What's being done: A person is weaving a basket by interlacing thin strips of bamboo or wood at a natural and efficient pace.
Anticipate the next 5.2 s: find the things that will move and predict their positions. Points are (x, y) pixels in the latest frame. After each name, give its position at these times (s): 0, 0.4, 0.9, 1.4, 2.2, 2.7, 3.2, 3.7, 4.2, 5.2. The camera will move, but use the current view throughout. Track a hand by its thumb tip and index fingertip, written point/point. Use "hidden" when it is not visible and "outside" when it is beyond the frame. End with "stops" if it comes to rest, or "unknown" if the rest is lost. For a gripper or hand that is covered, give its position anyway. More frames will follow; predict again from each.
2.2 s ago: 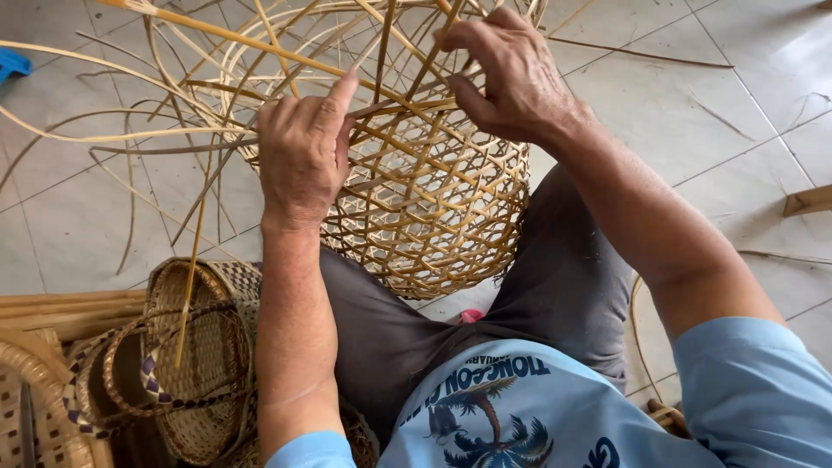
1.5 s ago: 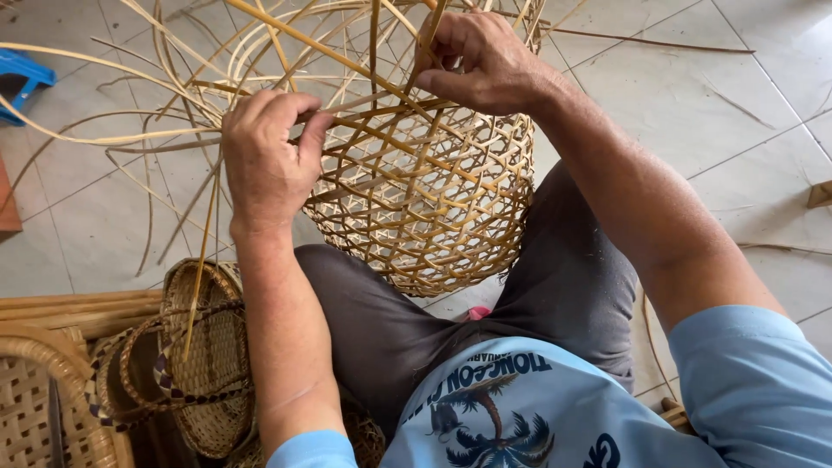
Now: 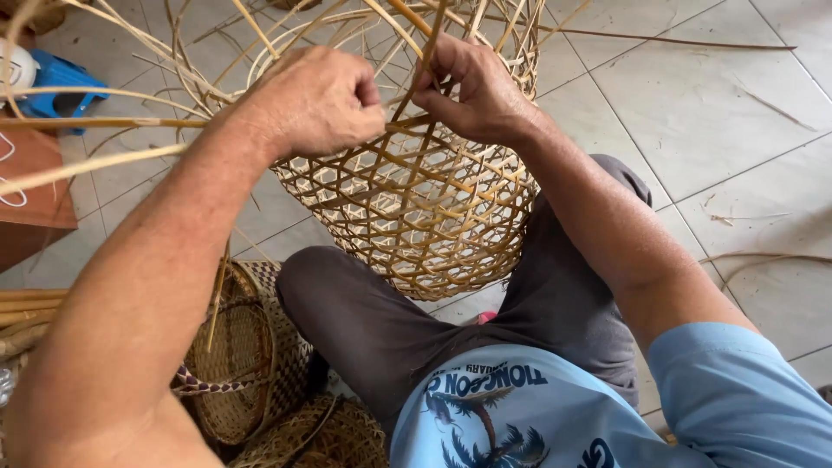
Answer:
open-weave bamboo basket: (413, 179) (417, 177) (417, 175) (415, 171) (424, 169) (439, 174) (427, 172) stops
left hand: (356, 120)/(360, 121) (311, 65)/(300, 59) outside unknown
right hand: (418, 97)/(425, 92) (419, 83)/(427, 84) (421, 87)/(432, 86) (422, 83)/(433, 77) (430, 75)/(436, 66) (425, 73)/(446, 63) (428, 83)/(423, 77) (434, 94)/(426, 80) (416, 87)/(416, 79) (424, 91)/(418, 87)

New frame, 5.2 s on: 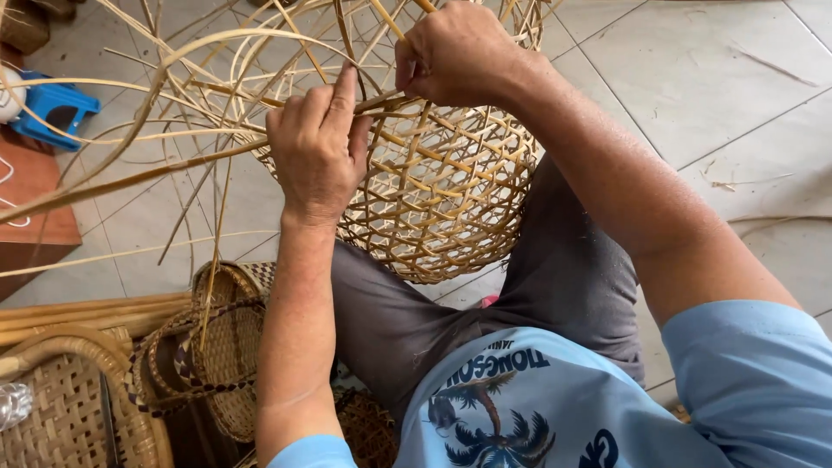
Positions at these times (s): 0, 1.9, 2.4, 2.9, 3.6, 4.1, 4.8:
open-weave bamboo basket: (416, 164) (412, 155) (407, 156) (409, 160) (406, 159) (402, 159) (398, 162)
left hand: (367, 107)/(349, 67) (385, 86)/(395, 73) (383, 86)/(391, 74) (382, 92)/(392, 76) (373, 84)/(399, 68) (379, 82)/(397, 71) (303, 37)/(300, 74)
right hand: (415, 81)/(409, 77) (426, 41)/(433, 8) unknown

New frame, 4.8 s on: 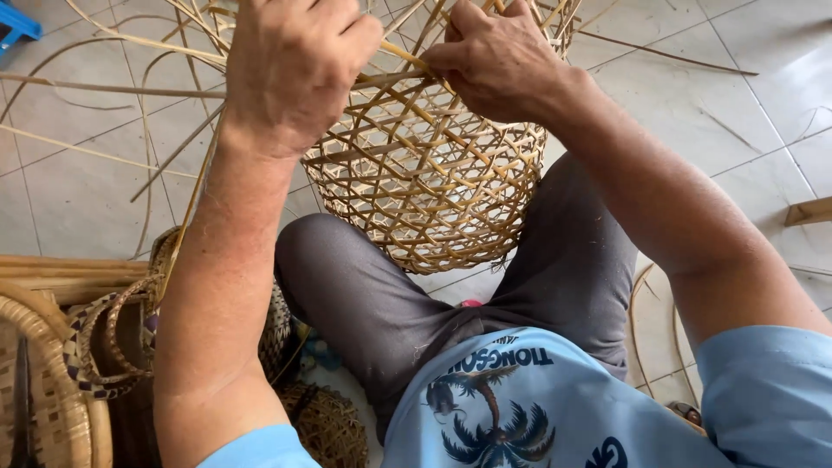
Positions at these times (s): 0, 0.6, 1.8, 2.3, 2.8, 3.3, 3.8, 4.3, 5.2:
open-weave bamboo basket: (422, 151) (420, 144) (438, 146) (433, 148) (430, 148) (441, 143) (440, 139) (430, 143) (440, 144)
right hand: (428, 64)/(420, 61) (420, 60)/(428, 63) (423, 65)/(433, 76) (413, 65)/(426, 66) (410, 59)/(426, 64) (401, 63)/(427, 69) (424, 84)/(418, 71) (513, 77)/(507, 69) (575, 41)/outside

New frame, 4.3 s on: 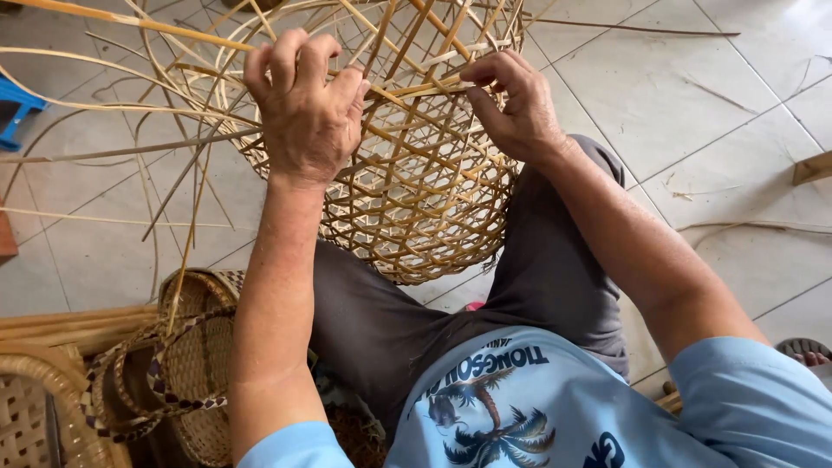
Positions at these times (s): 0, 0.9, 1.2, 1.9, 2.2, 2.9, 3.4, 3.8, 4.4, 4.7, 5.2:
open-weave bamboo basket: (403, 159) (415, 158) (410, 158) (410, 164) (414, 163) (412, 161) (398, 163) (401, 166) (401, 171) (407, 167) (419, 167)
left hand: (368, 67)/(354, 77) (336, 96)/(317, 70) (327, 88)/(320, 79) (370, 101)/(359, 97) (402, 114)/(390, 106) (400, 112)/(388, 108) (400, 103)/(389, 101) (382, 116)/(383, 91) (285, 192)/(257, 150) (112, 233)/(65, 195) (320, 167)/(319, 151)
right hand: (475, 89)/(468, 82) (535, 48)/outside (520, 110)/(527, 57) (524, 104)/(525, 73) (548, 121)/(554, 96) (461, 122)/(452, 67) (493, 82)/(480, 30) (441, 108)/(414, 102) (422, 109)/(424, 109) (423, 106)/(428, 111) (421, 113)/(429, 120)

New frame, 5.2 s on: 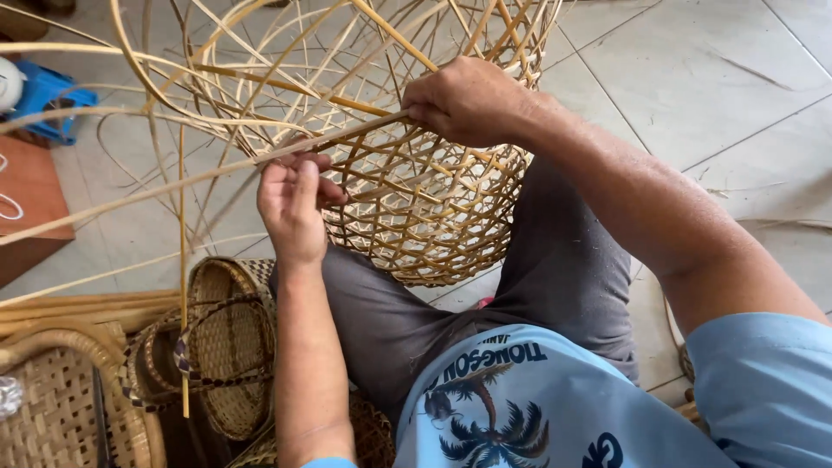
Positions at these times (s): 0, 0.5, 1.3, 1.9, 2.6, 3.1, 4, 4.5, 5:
open-weave bamboo basket: (411, 166) (416, 165) (418, 163) (408, 168) (414, 176) (413, 179) (444, 118) (420, 139) (413, 163)
left hand: (308, 169)/(308, 153) (361, 122)/(375, 138) (328, 121)/(317, 149) (349, 229)/(350, 225) (297, 282)/(248, 324) (281, 387)/(252, 434) (337, 293)/(333, 258) (116, 87)/(27, 139) (184, 17)/(162, 9)
right hand: (410, 113)/(420, 119) (407, 115)/(419, 121) (409, 122)/(417, 127) (412, 121)/(413, 125) (406, 106)/(412, 114) (413, 100)/(415, 106) (483, 2)/(482, 12) (441, 52)/(439, 57) (421, 91)/(422, 88)

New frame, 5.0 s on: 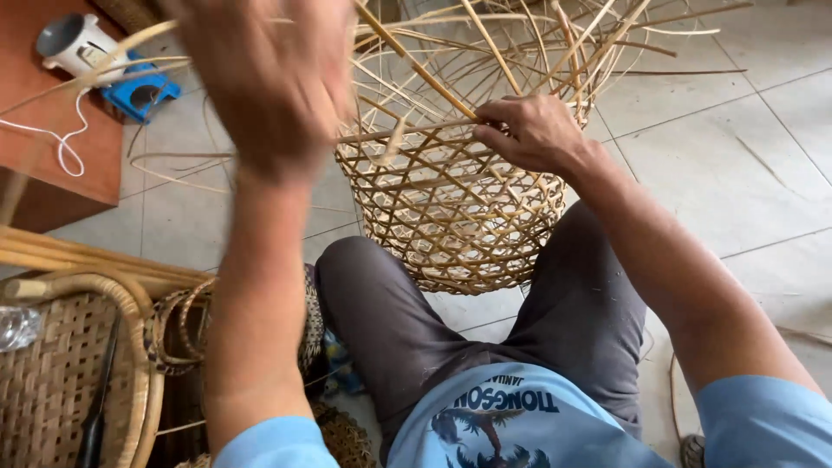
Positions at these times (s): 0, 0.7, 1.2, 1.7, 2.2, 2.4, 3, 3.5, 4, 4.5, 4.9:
left hand: (345, 10)/(331, 2) (285, 19)/(282, 35) outside (159, 97)/(307, 100) (154, 82)/(272, 10) (122, 21)/outside (53, 276)/(190, 201) (307, 60)/outside (416, 98)/(409, 96) (436, 145)/(425, 113) (433, 133)/(407, 108)
right hand: (481, 120)/(481, 119) (466, 114)/(479, 123) (467, 118)/(481, 127) (469, 126)/(478, 133) (468, 121)/(479, 129) (469, 120)/(479, 126) (470, 120)/(482, 129) (464, 119)/(482, 129) (458, 121)/(479, 131) stops

